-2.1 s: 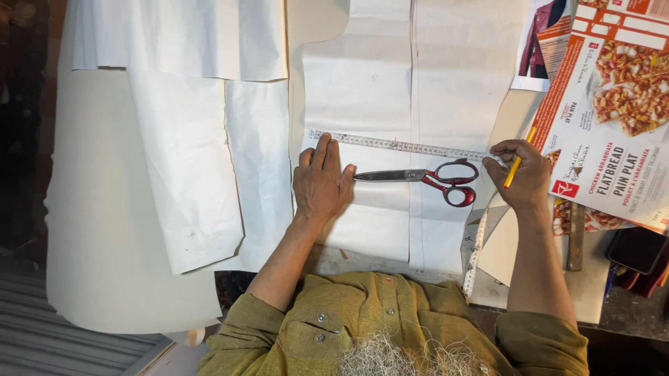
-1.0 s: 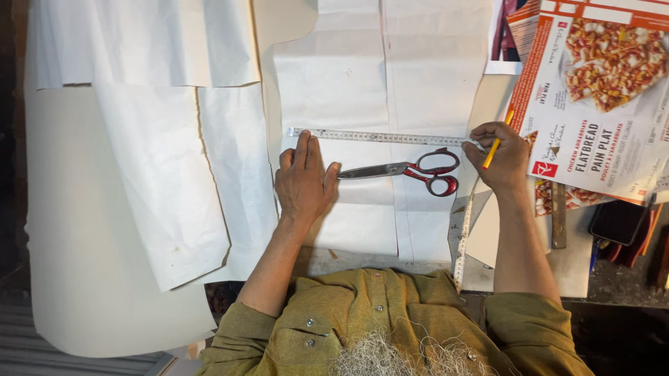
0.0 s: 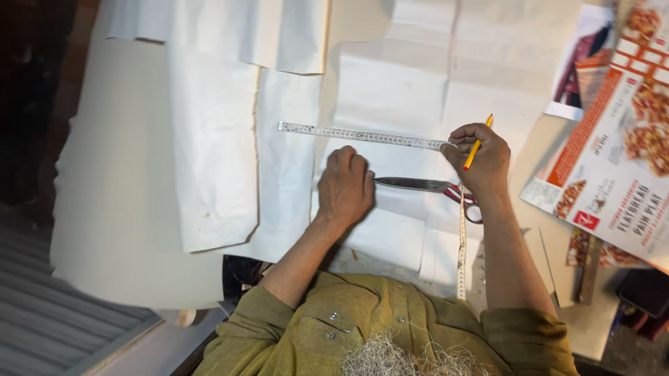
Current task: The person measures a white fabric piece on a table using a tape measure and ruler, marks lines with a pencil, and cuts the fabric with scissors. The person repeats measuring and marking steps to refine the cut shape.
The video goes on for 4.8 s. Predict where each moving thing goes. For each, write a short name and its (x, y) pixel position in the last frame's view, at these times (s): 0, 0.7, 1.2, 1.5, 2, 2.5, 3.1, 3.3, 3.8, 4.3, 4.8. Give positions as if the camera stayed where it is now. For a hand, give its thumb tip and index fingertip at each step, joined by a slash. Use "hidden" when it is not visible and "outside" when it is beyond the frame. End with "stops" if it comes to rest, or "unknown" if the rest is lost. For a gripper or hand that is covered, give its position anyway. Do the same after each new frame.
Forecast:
white and yellow tape measure: (439, 145) (345, 131) (342, 133) (343, 131) (342, 132) (342, 131) (382, 138) (410, 146) (416, 148) stops
yellow pencil: (478, 143) (367, 122) (366, 127) (366, 127) (366, 128) (366, 129) (430, 144) (467, 155) (462, 150) (460, 150) (482, 148)
left hand: (371, 174)/(363, 166) (349, 175)/(340, 150) (348, 176)/(340, 151) (345, 172)/(339, 151) (344, 173)/(341, 153) (345, 174)/(340, 156) (345, 176)/(341, 140) (345, 171)/(347, 137) (354, 166)/(376, 126) (399, 168)/(413, 154) (400, 176)/(414, 155)
right hand: (444, 148)/(455, 138) (345, 134)/(350, 124) (346, 136)/(350, 129) (347, 135)/(350, 126) (348, 135)/(351, 127) (348, 135)/(351, 129) (405, 148)/(407, 143) (440, 150)/(439, 150) (437, 149)/(443, 147) (436, 149)/(443, 148) (469, 129)/(459, 131)

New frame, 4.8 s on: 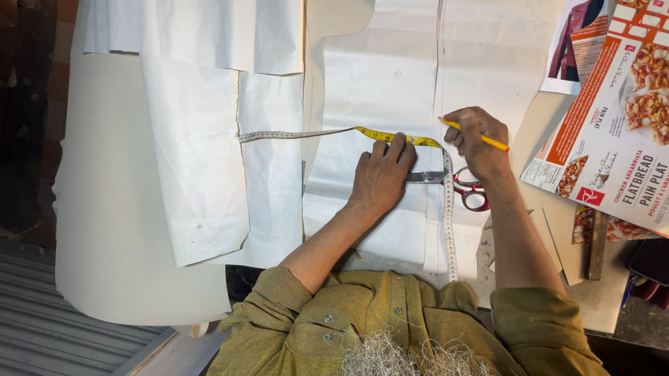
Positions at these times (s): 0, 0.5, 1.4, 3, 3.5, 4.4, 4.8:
white and yellow tape measure: (413, 140) (411, 140) (429, 148) hidden (433, 322) (346, 246) (332, 245)
yellow pencil: (476, 134) (456, 138) (464, 182) hidden hidden (599, 254) (598, 220)
long curved ruler: (597, 245) (597, 245) (597, 245) (597, 245) (597, 245) (600, 229) (606, 202)
left hand: (395, 170)/(407, 147) (396, 170)/(410, 145) (393, 141)/(401, 132) unknown
right hand: (461, 115)/(452, 118) (433, 134)/(430, 135) (435, 184)/(462, 164) outside unknown

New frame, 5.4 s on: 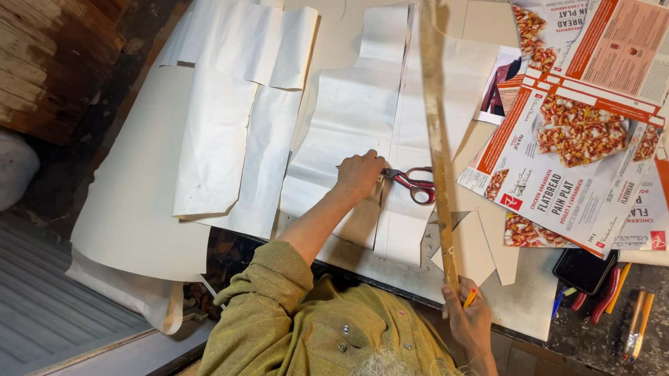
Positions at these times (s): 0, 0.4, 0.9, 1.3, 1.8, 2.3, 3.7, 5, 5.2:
white and yellow tape measure: (378, 183) (406, 183) (444, 184) (436, 246) (345, 269) (313, 228) (308, 221) stops
yellow pencil: (469, 299) (494, 319) (518, 272) (475, 262) (525, 263) (496, 298) (379, 311) (373, 314) (404, 332)
red-handled scissors: (391, 174) (424, 163) (474, 171) stops
long curved ruler: (439, 146) (480, 162) (537, 160) (526, 161) (526, 161) (527, 165) (374, 158) (374, 158) (428, 171)
white pattern piece with curved cutout: (353, 125) (353, 125) (353, 125) (353, 125) (353, 125) (351, 135) (352, 111) (355, 110) (361, 113)
left hand: (374, 173)/(376, 167) (394, 171)/(398, 171) (446, 176)/(444, 170) (430, 248)/(439, 231) (360, 240)/(356, 241) (360, 192)/(361, 150) (375, 162)/(372, 123) (368, 149)/(369, 115) (366, 151)/(367, 121)
right hand: (447, 285)/(447, 281) (473, 300)/(477, 299) (509, 266)/(517, 271) (451, 264)/(458, 246) (492, 265)/(520, 263) (469, 282)/(487, 302) (371, 298)/(361, 313) (366, 299)/(359, 308) (400, 314)/(392, 321)

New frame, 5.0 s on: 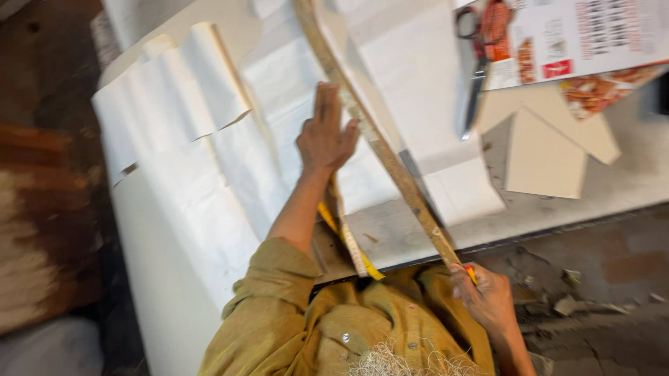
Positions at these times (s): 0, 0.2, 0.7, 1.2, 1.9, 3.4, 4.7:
white and yellow tape measure: (345, 230) (345, 230) (345, 230) (366, 262) (387, 267) (395, 262) (420, 183)
yellow pencil: (471, 275) (518, 274) outside outside outside hidden (623, 63)
long curved ruler: (366, 123) (431, 97) outside stops
white pattern piece with curved cutout: (314, 89) (322, 87) (313, 77) (306, 115) stops
left hand: (354, 119)/(331, 83) (353, 122)/(332, 91) (358, 124)/(336, 99) (358, 211)/(351, 213) (389, 219)/(380, 223) (402, 219)/(394, 228) (317, 268)/(315, 243)
right hand: (456, 266)/(454, 277) (502, 259)/(497, 270) (656, 125)/(667, 137) (609, 21)/outside (661, 7)/outside (643, 268)/(659, 256) (584, 108)/(559, 100)

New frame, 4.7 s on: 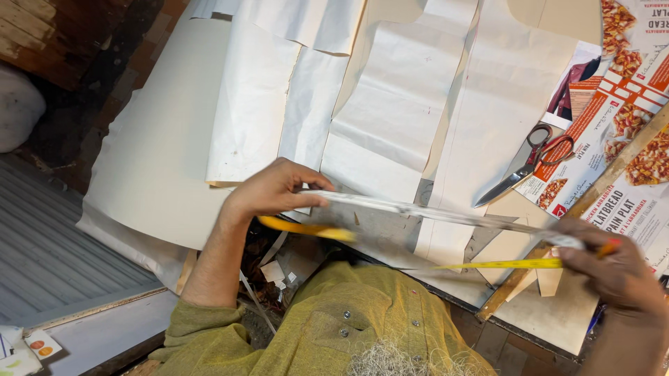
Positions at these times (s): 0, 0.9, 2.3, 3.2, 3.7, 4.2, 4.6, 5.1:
white and yellow tape measure: (429, 213) hidden (335, 234) stops
yellow pencil: (608, 248) hidden (593, 256) (454, 153) (433, 161) (422, 221) (415, 227) (414, 227)
long curved ruler: (601, 183) (601, 183) (628, 183) (466, 94) (454, 75) (442, 97) (437, 99) (433, 101)
white pattern piece with curved cutout: (392, 94) (392, 94) (408, 74) (406, 72) (413, 46) (413, 55) (412, 64) (409, 66)
left hand: (326, 206)/(336, 190) (99, 366)/(201, 341) (411, 142)/(409, 115) (414, 140)/(418, 107) (424, 86)/(430, 53) (444, 96)/(456, 62) (440, 98)/(449, 66) (437, 98)/(442, 63)
right hand: (564, 254)/(553, 239) (574, 261)/(579, 254) (582, 238)/(578, 240) (442, 157)/(459, 142) (422, 159)/(442, 149) (407, 217)/(427, 211) (404, 219)/(419, 211) (402, 218)/(418, 209)

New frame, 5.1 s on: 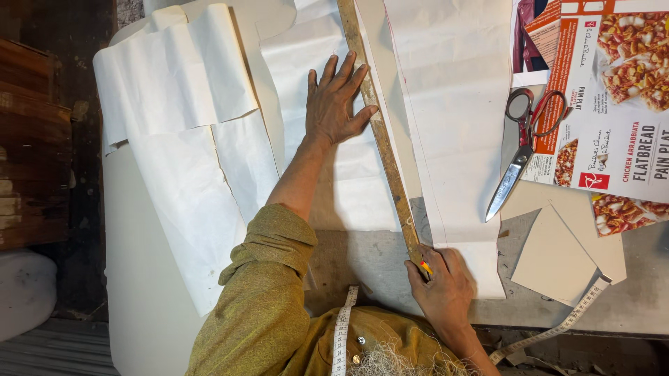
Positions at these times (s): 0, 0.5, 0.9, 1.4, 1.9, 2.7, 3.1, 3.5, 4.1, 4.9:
yellow pencil: (426, 269) (424, 269) (430, 271) (446, 278) (429, 268) (469, 265) (498, 251) (505, 246) (431, 257) (422, 265)
long curved ruler: (376, 120) (377, 122) (378, 118) (374, 113) (358, 107) (439, 99) (486, 90) (480, 83) (377, 95) (375, 109)
white pattern piece with curved cutout: (329, 102) (329, 103) (334, 106) (327, 107) (333, 102) (337, 110) (339, 117) (340, 117) (342, 121) (343, 128)
left hand: (380, 110)/(365, 69) (380, 109)/(365, 70) (377, 114)/(362, 72) (345, 100)/(333, 64) (335, 91)/(320, 54) (355, 111)/(340, 69) (358, 118)/(344, 76) (360, 116)/(347, 73) (339, 79)/(327, 51) (371, 91)/(352, 48)
right hand: (409, 264)/(421, 247) (407, 268)/(421, 249) (418, 270)/(430, 250) (429, 276)/(442, 247) (417, 269)/(430, 242) (454, 256)/(475, 237) (483, 242)/(506, 223) (487, 241)/(505, 226) (425, 258)/(438, 233) (413, 264)/(424, 243)

